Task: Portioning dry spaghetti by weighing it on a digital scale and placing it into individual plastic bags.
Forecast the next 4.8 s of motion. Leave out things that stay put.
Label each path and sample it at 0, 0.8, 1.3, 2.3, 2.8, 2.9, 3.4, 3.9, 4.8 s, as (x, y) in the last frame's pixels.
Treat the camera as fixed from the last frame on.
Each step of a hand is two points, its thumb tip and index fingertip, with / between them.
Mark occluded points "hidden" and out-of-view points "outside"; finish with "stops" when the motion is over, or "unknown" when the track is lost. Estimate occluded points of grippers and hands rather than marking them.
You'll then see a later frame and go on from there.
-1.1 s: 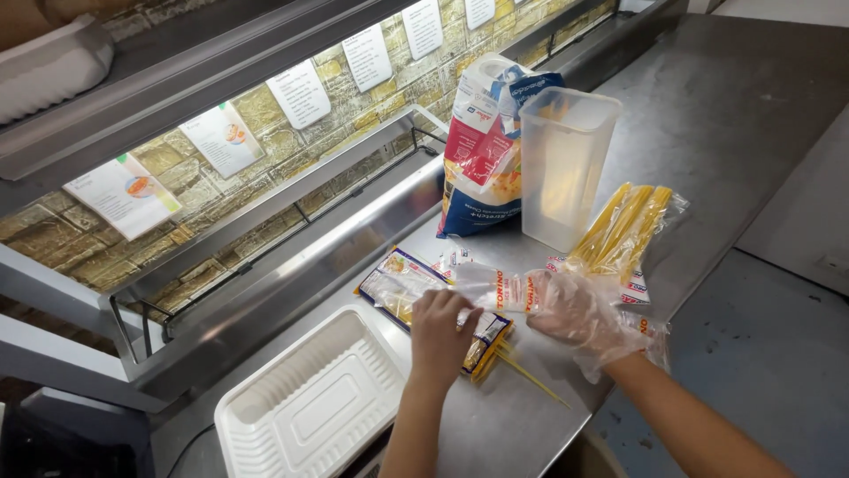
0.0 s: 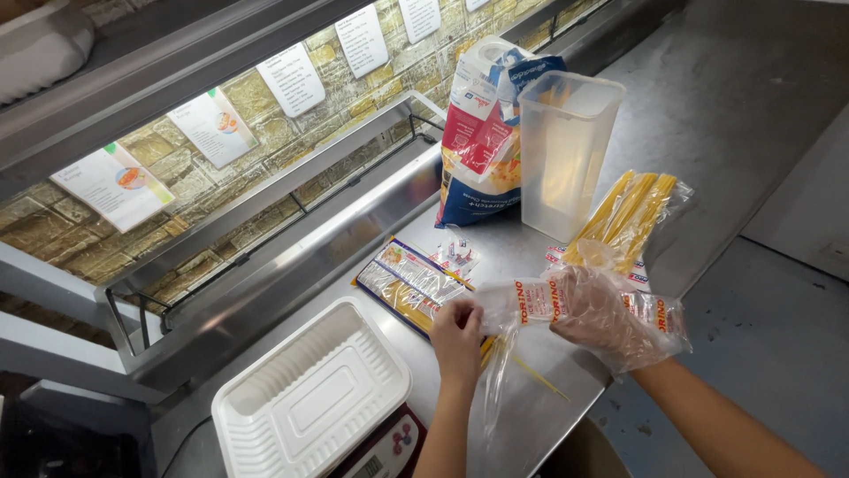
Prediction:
Torino pack of plastic bags: (584, 304) (586, 311) (596, 310) (598, 305) (596, 298) (605, 296) (571, 288) (541, 284) (541, 284)
single clear plastic bag: (497, 352) (514, 366) (519, 359) (473, 297) (437, 297) (364, 292) outside (436, 406) (496, 340)
left hand: (480, 312)/(470, 301) (489, 316)/(478, 322) (484, 324)/(477, 322) (417, 280)/(426, 286) (368, 304)/(368, 306) (290, 335)/(279, 342) outside (384, 386)/(411, 361) (462, 465)/(465, 471)
right hand: (527, 307)/(552, 293) (507, 336)/(491, 294) (512, 318)/(478, 305) (492, 304)/(494, 309) (519, 286)/(509, 280) (525, 272)/(512, 273) (478, 274)/(486, 237) (438, 371)/(447, 411) (532, 210)/(525, 218)

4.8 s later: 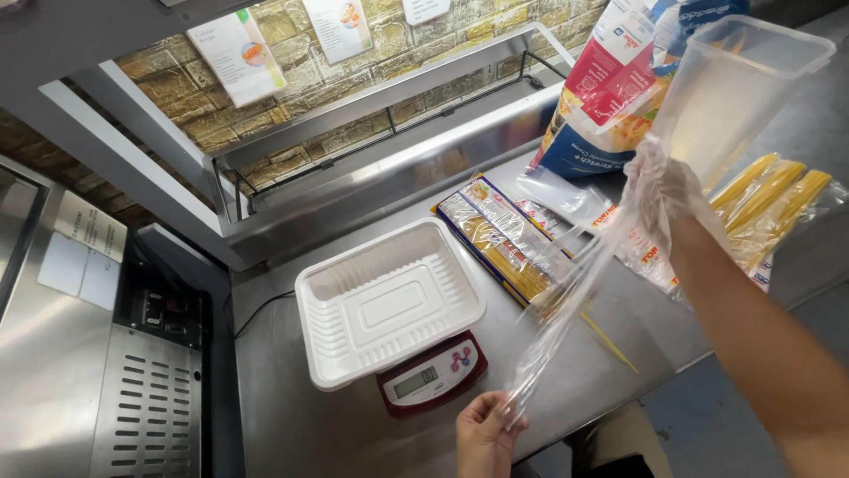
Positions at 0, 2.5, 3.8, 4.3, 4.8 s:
single clear plastic bag: (573, 292) hidden (590, 375) stops
few loose spaghetti strands: (608, 343) (576, 299) hidden hidden hidden
left hand: (507, 397)/(507, 403) (480, 446)/(485, 434) (537, 290)/(533, 295) (535, 287)/(530, 296) (562, 342)/(566, 338)
right hand: (643, 173)/(632, 179) (571, 307)/(579, 307) (544, 300)/(546, 290) (525, 278)/(533, 280) (531, 281)/(544, 294)

